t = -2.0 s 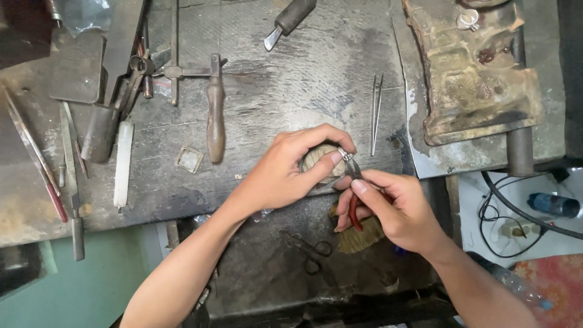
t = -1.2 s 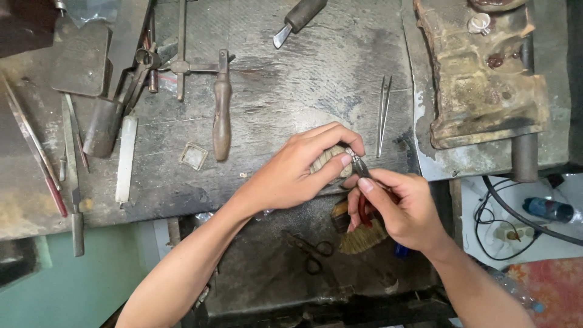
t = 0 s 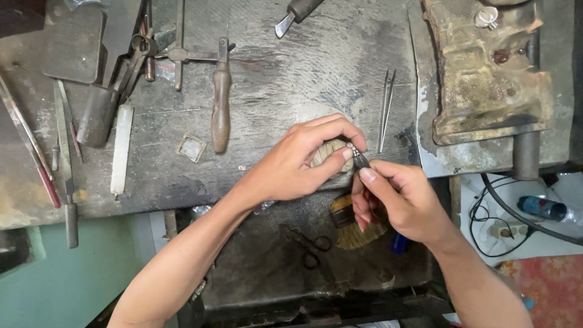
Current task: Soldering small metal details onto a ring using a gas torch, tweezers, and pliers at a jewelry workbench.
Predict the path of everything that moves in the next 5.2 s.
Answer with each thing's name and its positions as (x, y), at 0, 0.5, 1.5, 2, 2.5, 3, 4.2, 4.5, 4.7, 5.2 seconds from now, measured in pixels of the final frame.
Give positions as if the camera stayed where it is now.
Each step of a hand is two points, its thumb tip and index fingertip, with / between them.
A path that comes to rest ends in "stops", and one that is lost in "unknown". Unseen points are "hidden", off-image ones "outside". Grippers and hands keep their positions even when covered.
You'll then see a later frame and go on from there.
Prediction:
silver ring: (353, 150) (353, 149) (360, 153) (358, 162) stops
red-handled pliers: (363, 167) (364, 165) (373, 182) (371, 180) (366, 180) (362, 178) (399, 177) stops
left hand: (345, 151)/(363, 149) (345, 151)/(363, 150) (357, 156)/(367, 140) (357, 161)/(367, 159) (358, 165)/(364, 163) (359, 161)/(360, 163) (361, 173)/(362, 149) (362, 175)/(363, 148) (363, 177)/(364, 149) (361, 180)/(364, 147)
right hand: (362, 173)/(362, 202) (361, 171)/(376, 198) (368, 185)/(349, 193) (368, 190)/(353, 200) (361, 186)/(379, 208) (360, 183)/(370, 208) (364, 166)/(370, 157) (364, 168)/(370, 160) (364, 168)/(370, 160) (369, 163)/(372, 158)

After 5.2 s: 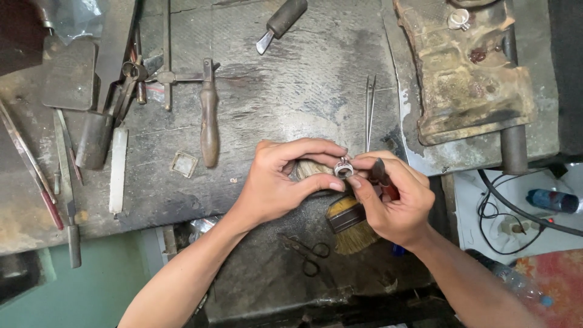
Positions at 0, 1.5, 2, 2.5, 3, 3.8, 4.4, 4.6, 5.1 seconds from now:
red-handled pliers: (384, 182) (386, 174) (375, 163) (370, 163) stops
left hand: (344, 186)/(344, 153) (333, 167)/(341, 129) (333, 169)/(342, 127) (331, 169)/(341, 131) (328, 168)/(349, 148) (335, 176)/(348, 142) (343, 189)/(349, 144) (344, 190)/(349, 144) (343, 188)/(349, 157)
right hand: (353, 168)/(355, 164) (344, 168)/(375, 141) (371, 154)/(367, 135) (348, 168)/(356, 163) (350, 173)/(343, 174) (352, 172)/(354, 162) (357, 172)/(353, 168) (357, 172)/(352, 168) (348, 182)/(350, 179)

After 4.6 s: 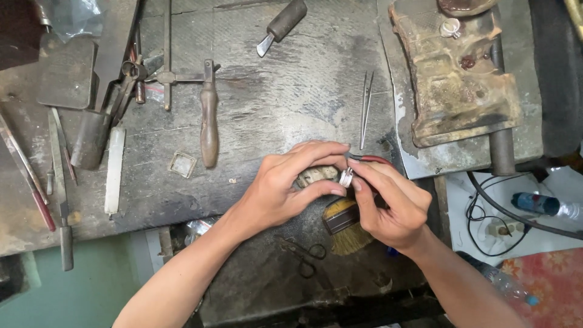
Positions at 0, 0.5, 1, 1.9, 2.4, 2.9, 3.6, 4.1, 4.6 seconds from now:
silver ring: (346, 179) (343, 179) (439, 114) (445, 101) stops
brass gas torch: (575, 13) (575, 13) (575, 13) outside (572, 214) (493, 147) (511, 118) (505, 122) (519, 141)
left hand: (344, 190)/(349, 146) (343, 189)/(349, 158) (351, 188)/(352, 148) (352, 214)/(330, 206) outside (582, 242)/outside (505, 178)/(531, 194) (507, 191)/(514, 197) (562, 215)/(560, 211)
right hand: (356, 173)/(351, 169) (347, 182)/(350, 180) (450, 120)/(454, 123) outside (540, 262)/(554, 267) outside (507, 251)/(493, 241) (522, 248)/(512, 246) (520, 251)/(523, 253)

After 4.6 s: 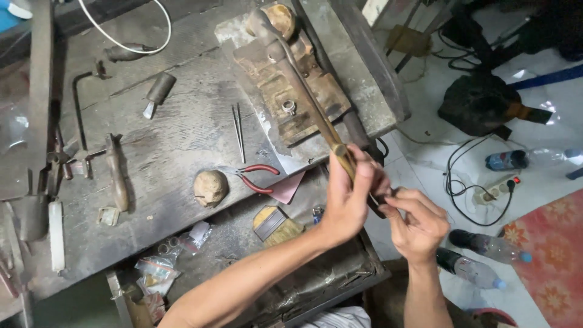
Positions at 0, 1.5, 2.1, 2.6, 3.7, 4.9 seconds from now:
brass gas torch: (319, 118) (324, 178) (328, 174) (333, 181) (343, 191) (328, 174)
blue lighter: (318, 216) (405, 238) (383, 162) (352, 142) (315, 129) (297, 236)
left hand: (366, 162)/(370, 160) (362, 223)/(339, 206) (369, 226)/(352, 204) (371, 233)/(356, 221) (379, 238)/(366, 228) (371, 227)/(355, 209)
right hand: (381, 202)/(387, 203) (423, 233)/(417, 223) (386, 148)/(378, 156) (347, 136)/(343, 127) (309, 131)/(316, 121) (373, 220)/(366, 202)

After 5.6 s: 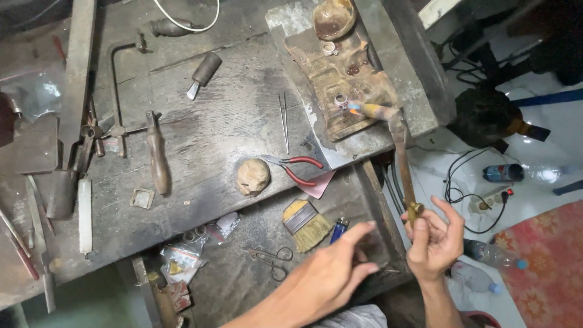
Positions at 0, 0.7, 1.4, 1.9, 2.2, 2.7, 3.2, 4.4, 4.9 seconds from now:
left hand: (373, 267)/(371, 227) (244, 205)/(240, 204) (236, 211)/(238, 201) stops
right hand: (422, 218)/(431, 203) (410, 212)/(416, 207) stops

